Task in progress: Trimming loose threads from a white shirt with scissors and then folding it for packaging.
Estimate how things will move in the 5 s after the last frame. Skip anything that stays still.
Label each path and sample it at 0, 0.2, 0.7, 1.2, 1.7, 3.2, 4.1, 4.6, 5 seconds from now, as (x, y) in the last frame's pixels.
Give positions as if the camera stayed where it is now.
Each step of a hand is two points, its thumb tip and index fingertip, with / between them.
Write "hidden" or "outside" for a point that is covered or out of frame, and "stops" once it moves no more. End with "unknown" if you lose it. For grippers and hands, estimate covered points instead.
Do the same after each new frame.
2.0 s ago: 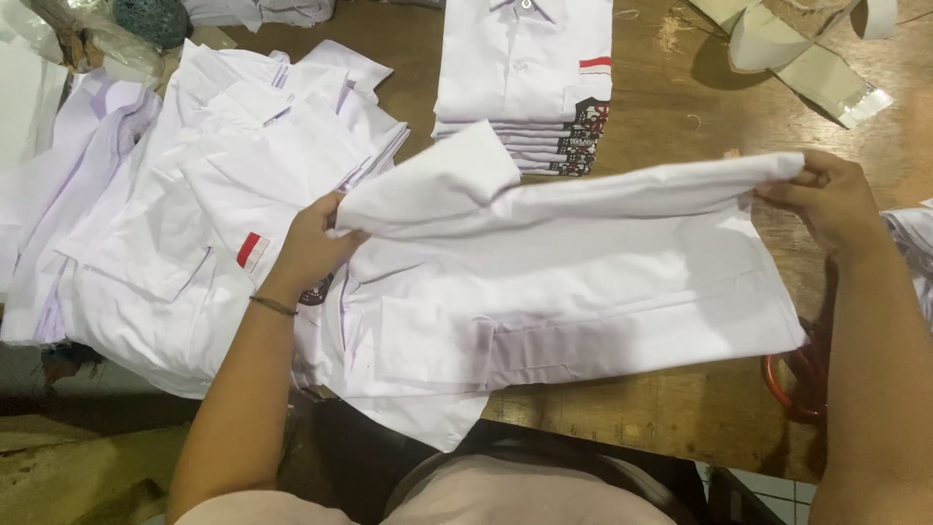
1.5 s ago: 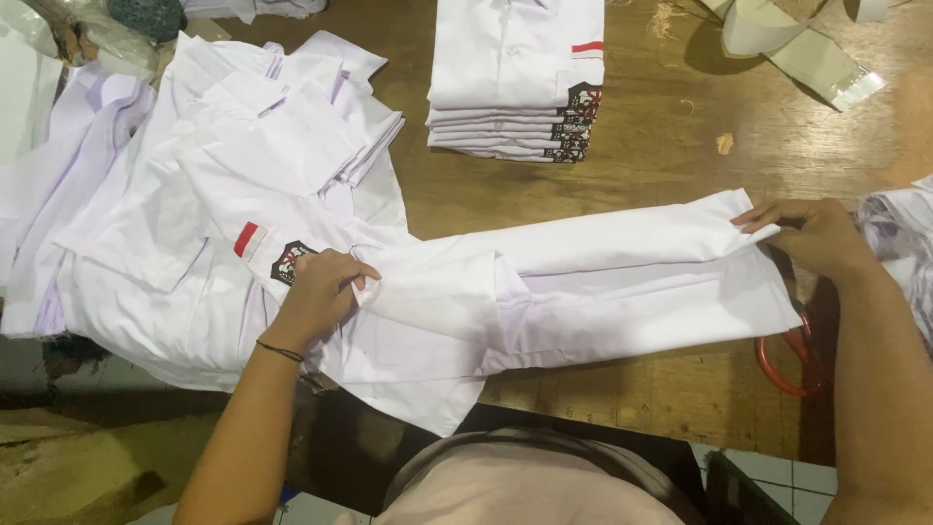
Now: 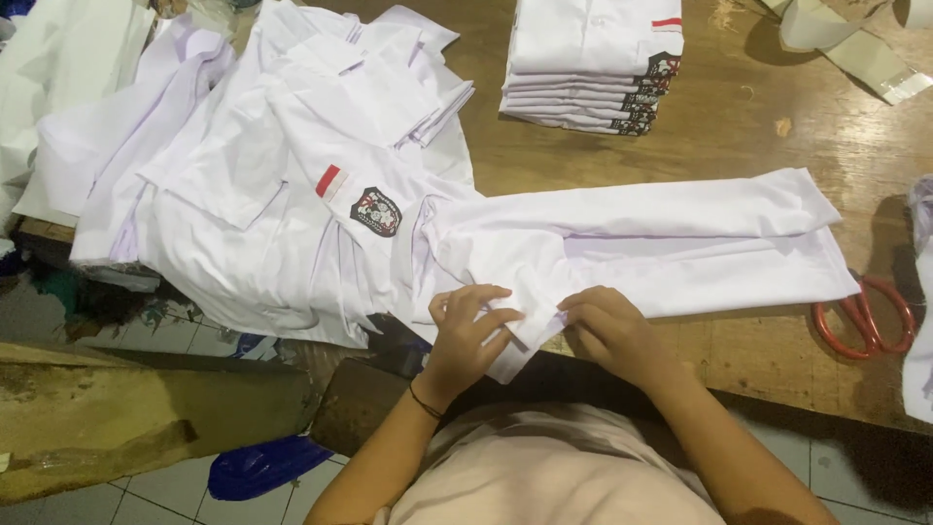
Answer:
left hand: (511, 325)/(518, 318) (488, 316)/(494, 317) (476, 336)/(493, 318) (484, 322)/(495, 297) (480, 295)/(492, 283) (470, 296)/(462, 249) (483, 270)/(482, 254) (521, 260)/(508, 228) (514, 201)/(497, 200)
right hand: (572, 321)/(565, 320) (577, 323)/(558, 293) (577, 304)/(543, 281) (592, 311)/(560, 286) (582, 270)/(569, 271) (465, 215)/(471, 218) (492, 252)/(484, 230) (736, 177)/(738, 176) (781, 170)/(779, 162)

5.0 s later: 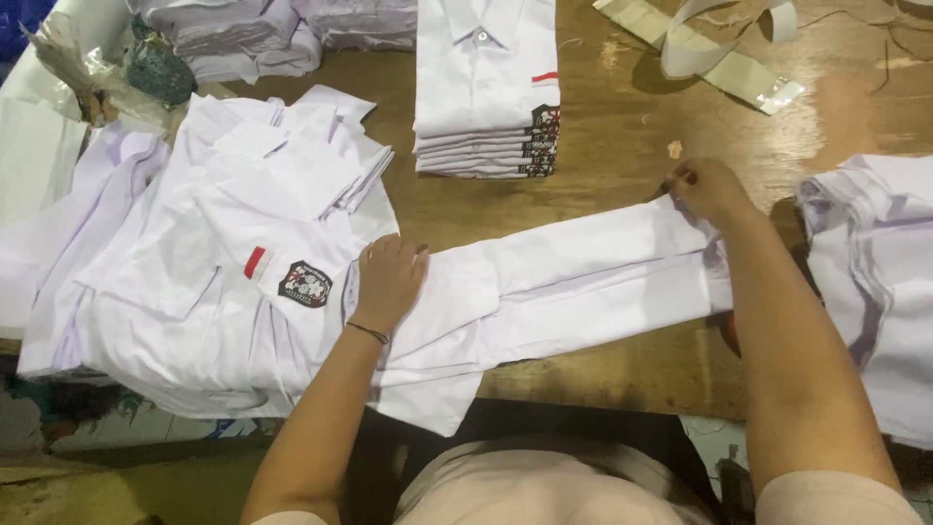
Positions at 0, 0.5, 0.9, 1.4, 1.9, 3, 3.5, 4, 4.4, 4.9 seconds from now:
white shirt: (539, 289) (555, 286) (555, 283) (557, 281) (553, 280) (542, 283) (542, 286) (534, 290) (538, 283) (540, 283)
left hand: (428, 253)/(415, 253) (426, 245)/(413, 254) (428, 250)/(410, 256) (422, 250)/(412, 254) (422, 250)/(413, 256) (490, 314)/(476, 283) (485, 324)/(472, 292) (642, 321)/(620, 274) (690, 283)/(669, 243) (685, 279)/(667, 241)
right hand: (673, 187)/(673, 179) (693, 182)/(691, 184) (700, 175)/(698, 178) (709, 177)/(691, 177) (711, 170)/(696, 161) (717, 236)/(734, 242) (719, 229)/(730, 234) (708, 210)/(724, 235) (711, 205)/(721, 216) (724, 222)/(726, 226)

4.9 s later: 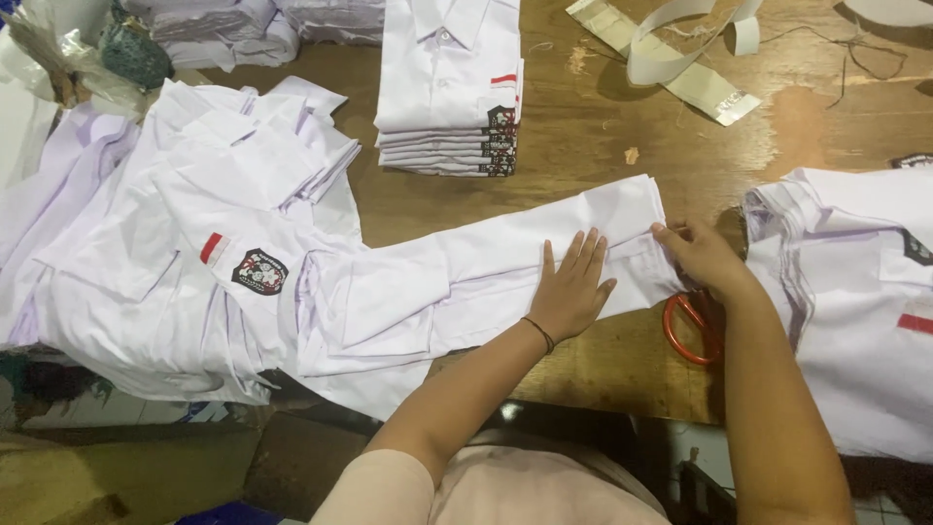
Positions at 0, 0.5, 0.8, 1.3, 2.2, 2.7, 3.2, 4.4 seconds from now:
white shirt: (484, 277) (482, 278) (477, 274) (487, 277) (503, 276) (490, 273) (458, 278) (467, 288)
left hand: (614, 278)/(603, 241) (613, 264)/(604, 228) (611, 268)/(606, 235) (618, 208)/(600, 179) (598, 179)/(607, 173) (611, 268)/(604, 230) (579, 267)/(582, 244) (547, 216)/(539, 220)
right hand: (659, 225)/(665, 230) (662, 210)/(625, 210) (668, 224)/(635, 221) (648, 310)/(693, 291) (624, 278)/(651, 252) (712, 230)/(651, 206) (623, 231)/(600, 199) (588, 319)/(564, 287)

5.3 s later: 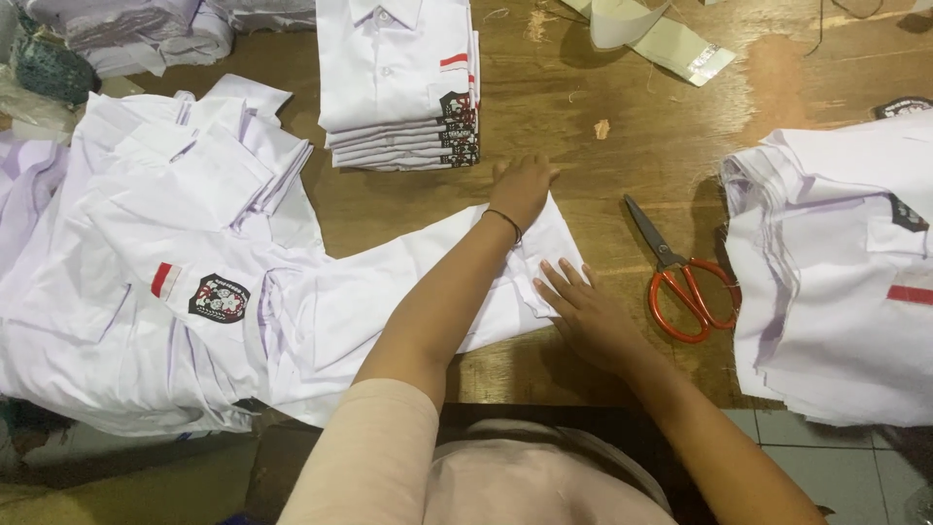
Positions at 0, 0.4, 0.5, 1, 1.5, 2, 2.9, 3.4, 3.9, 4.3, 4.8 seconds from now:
white shirt: (430, 292) (428, 295) (428, 296) (425, 293) (423, 294) (424, 297) (416, 306) (405, 304) (400, 301) (404, 297) (412, 290)
left hand: (560, 167)/(542, 173) (554, 178)/(541, 184) (554, 179)/(541, 185) (553, 220)/(564, 204) (527, 290)/(530, 253) (516, 299)/(529, 270) (281, 296)/(306, 265) (247, 299)/(283, 281) (232, 280)/(241, 282) (221, 273)/(239, 270) (228, 268)/(250, 259)
right hand: (556, 318)/(534, 284) (554, 319)/(535, 286) (555, 319)/(535, 286) (549, 318)/(538, 286) (585, 254)/(602, 213) (556, 271)/(565, 247) (533, 268)/(547, 246) (429, 291)/(403, 266) (459, 259)/(435, 244) (473, 256)/(444, 236) (485, 250)/(464, 240)

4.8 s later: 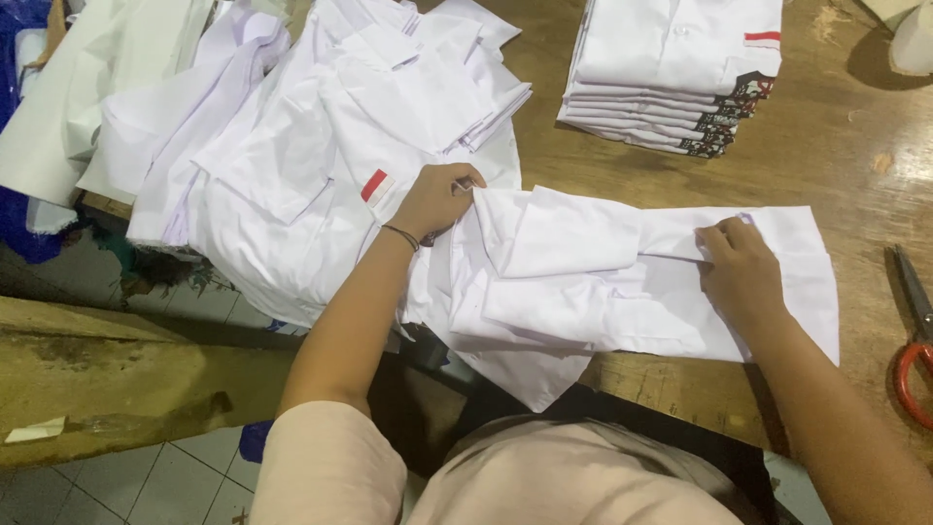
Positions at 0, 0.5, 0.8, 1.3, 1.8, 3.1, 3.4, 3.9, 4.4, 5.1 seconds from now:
white shirt: (639, 277) (636, 277) (631, 277) (638, 277) (682, 280) (699, 266) (693, 267) (698, 261) (689, 271) (679, 267)
left hand: (459, 196)/(482, 194) (458, 194)/(485, 185) (493, 192)/(491, 195) (489, 195)/(500, 193) (488, 193)/(510, 188) (517, 191)/(511, 195) (516, 194)/(512, 198) (513, 195)/(525, 182) (868, 300)/(856, 231) (856, 241)/(852, 237)
right hand: (721, 258)/(705, 241) (715, 280)/(705, 232) (779, 226)/(806, 211) (720, 277)/(719, 216) (927, 260)/outside outside (917, 179)/(928, 194) outside (930, 236)/outside (895, 230)/(910, 226)

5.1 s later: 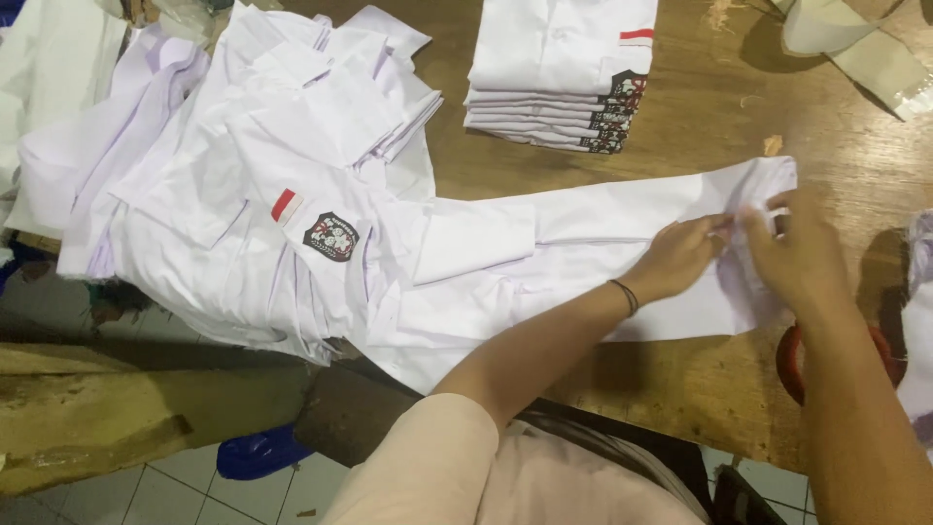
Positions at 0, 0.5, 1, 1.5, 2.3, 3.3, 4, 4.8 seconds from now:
white shirt: (576, 262) (572, 273) (561, 274) (560, 274) (550, 267) (447, 262) (423, 277) (435, 286)
left hand: (725, 228)/(732, 222) (723, 189)/(716, 147) (660, 186)/(682, 194) (655, 204)/(658, 198) (675, 272)/(695, 252) (416, 239)/(428, 232) (366, 261)/(375, 234) (358, 290)/(374, 258)
right hand: (747, 217)/(765, 212) (642, 300)/(656, 266) (695, 327)/(721, 285) (699, 342)/(675, 315) (698, 259)/(715, 248) (416, 291)/(420, 249) (457, 333)/(477, 298) (525, 348)/(512, 322)

